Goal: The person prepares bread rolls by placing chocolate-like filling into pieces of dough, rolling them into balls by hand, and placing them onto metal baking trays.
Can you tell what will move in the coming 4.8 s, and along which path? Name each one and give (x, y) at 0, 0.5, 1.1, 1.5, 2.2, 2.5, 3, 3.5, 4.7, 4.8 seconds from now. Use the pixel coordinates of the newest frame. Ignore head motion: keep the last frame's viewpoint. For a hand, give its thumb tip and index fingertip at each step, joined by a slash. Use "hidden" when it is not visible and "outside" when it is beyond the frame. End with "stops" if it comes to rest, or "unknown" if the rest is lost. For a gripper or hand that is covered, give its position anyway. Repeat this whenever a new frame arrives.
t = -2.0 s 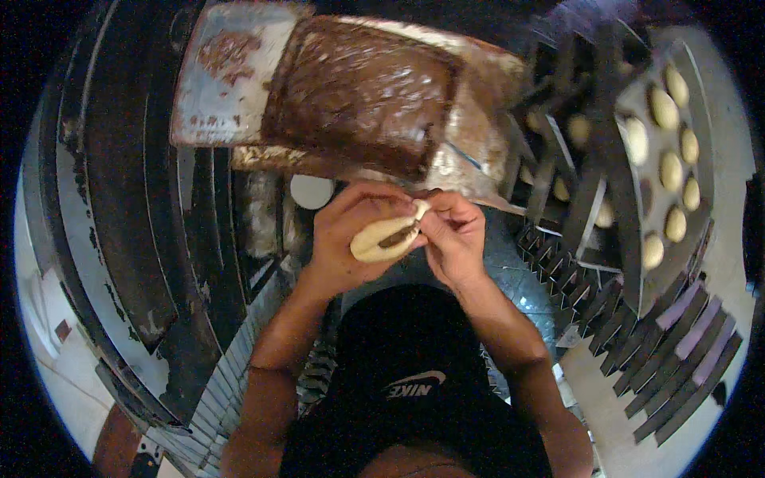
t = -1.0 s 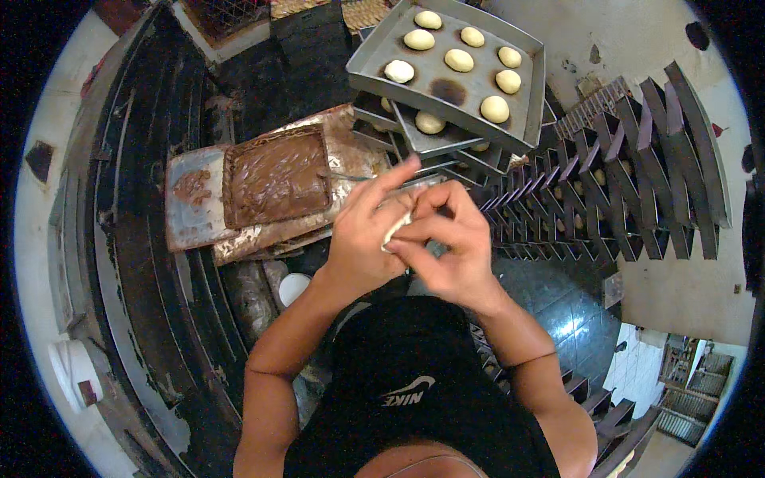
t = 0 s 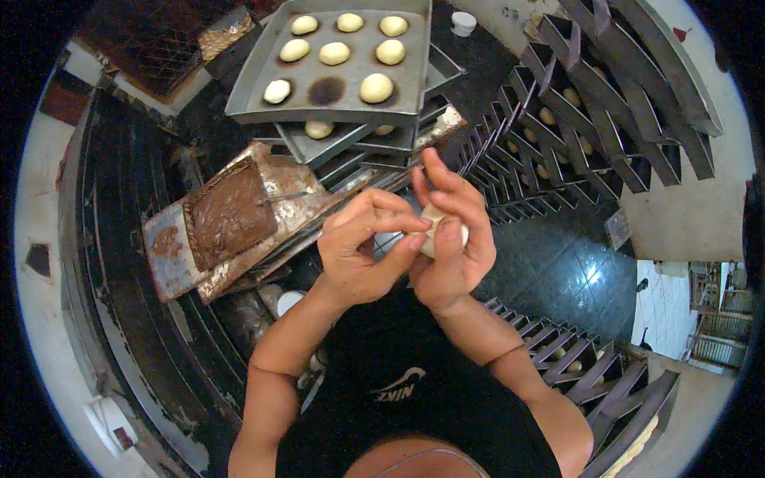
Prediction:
pale dough ball: (441, 233) (439, 179) hidden hidden (323, 91) stops
pale dough ball: (375, 87) (375, 87) (375, 87) (375, 87) (341, 163) (296, 239) (227, 305) (216, 302) (212, 267) (219, 257)
metal spoon: (287, 197) (287, 197) (287, 197) (287, 197) (287, 197) (287, 197) (277, 212) (235, 236) (288, 197) (278, 200)
left hand: (425, 252)/(426, 225) (453, 172)/(433, 99) (276, 94)/(266, 81) (273, 105)/(269, 90) (311, 138)/(319, 155) (319, 243)/(298, 220) (228, 291)/(211, 289) (215, 291)/(200, 287) (218, 257)/(200, 250) (226, 247)/(209, 237)
right hand: (449, 223)/(436, 192) (465, 150)/(433, 146) (306, 117)/(306, 86) (303, 105)/(302, 84) (339, 121)/(333, 145) (283, 231)/(285, 217) (286, 213)/(280, 210) (248, 239)/(244, 239) (291, 199)/(286, 189) (258, 228)/(261, 222)

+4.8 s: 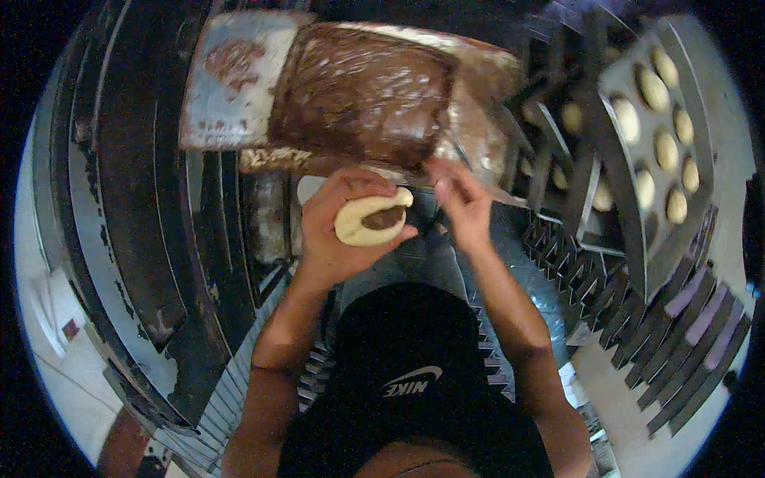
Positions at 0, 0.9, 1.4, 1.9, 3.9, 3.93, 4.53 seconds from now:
pale dough ball: (372, 219) (548, 384) (453, 412) (548, 445) (654, 236) stops
left hand: (408, 228)/(390, 193) (560, 386)/(603, 371) (466, 437)/(464, 426) (537, 477)/(590, 456) (690, 202)/(683, 172) (691, 202)/(683, 174) (689, 175)/(672, 174)
right hand: (434, 187)/(434, 174) (554, 411)/(578, 405) (482, 437)/(500, 416) (571, 460)/(587, 441) (677, 213)/(702, 187) (665, 213)/(691, 185) (644, 206)/(655, 175)

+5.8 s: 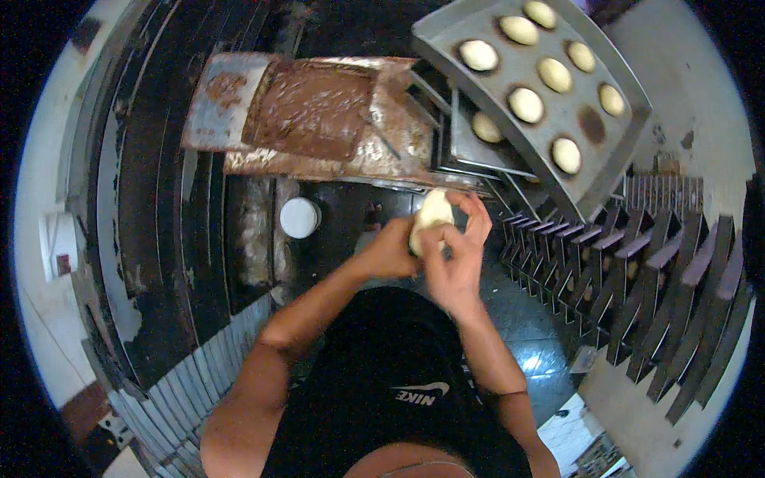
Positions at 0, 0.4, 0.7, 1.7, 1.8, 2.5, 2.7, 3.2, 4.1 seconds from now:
pale dough ball: (432, 221) (285, 189) (246, 193) (254, 153) (263, 155) (346, 156) (402, 180) (425, 238) (346, 341)
metal spoon: (382, 135) (357, 142) (338, 148) (288, 134) (289, 146) (380, 132) stops
left hand: (440, 256)/(437, 206) (305, 179)/(282, 166) (260, 184)/(244, 171) (260, 144)/(248, 125) (267, 149)/(256, 127) (362, 160)/(350, 135) (422, 183)/(420, 153) (449, 252)/(480, 213) (364, 385)/(401, 350)
right hand: (441, 220)/(443, 230) (396, 152)/(406, 137) (363, 157)/(356, 146) (304, 129)/(297, 124) (311, 137)/(304, 131) (375, 149)/(380, 142) (401, 206)/(402, 181) (426, 258)/(438, 252) (412, 373)/(387, 294)

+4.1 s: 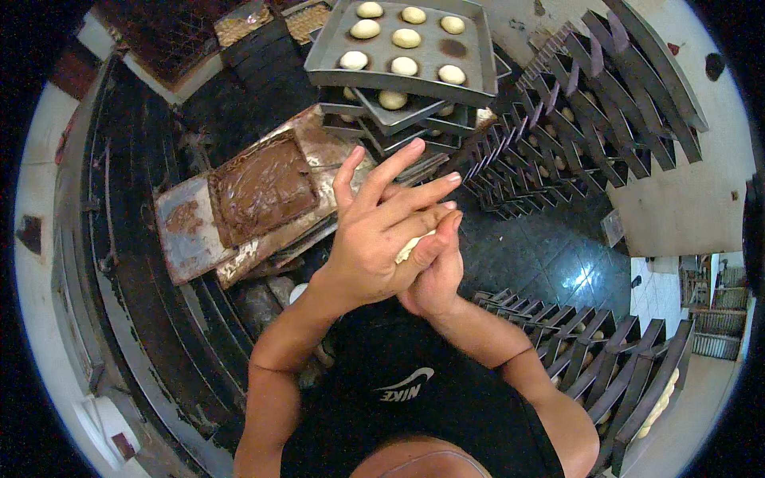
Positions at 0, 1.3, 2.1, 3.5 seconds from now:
pale dough ball: (412, 246) (495, 53) (457, 43) (457, 43)
pale dough ball: (406, 38) (406, 38) (397, 31) (259, 261)
metal spoon: (325, 168) hidden hidden (288, 195)
left hand: (451, 259)/(446, 191) (425, 46)/(411, 33) (374, 30)/(368, 27) (269, 259)/(254, 246)
right hand: (470, 210)/(411, 185) (487, 43)/(480, 46) (397, 34)/(409, 30) (320, 196)/(314, 197)

